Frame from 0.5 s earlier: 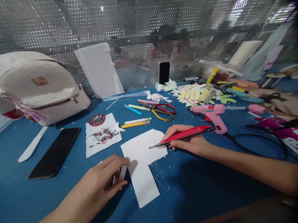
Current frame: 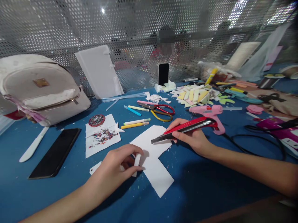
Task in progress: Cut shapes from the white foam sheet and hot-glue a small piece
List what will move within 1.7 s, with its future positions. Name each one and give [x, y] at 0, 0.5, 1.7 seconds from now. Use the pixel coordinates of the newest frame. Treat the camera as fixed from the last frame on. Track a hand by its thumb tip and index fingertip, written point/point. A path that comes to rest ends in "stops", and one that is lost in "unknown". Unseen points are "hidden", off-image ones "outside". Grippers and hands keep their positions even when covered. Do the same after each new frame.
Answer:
red utility knife: [184, 128] [184, 128] [146, 135]
small white foam strip: [137, 163] [123, 164] [121, 160]
left hand: [141, 167]/[142, 158] [131, 155]/[128, 154] [116, 145]/[111, 150]
right hand: [171, 132]/[169, 132] [171, 132]/[169, 133] [107, 157]/[127, 161]

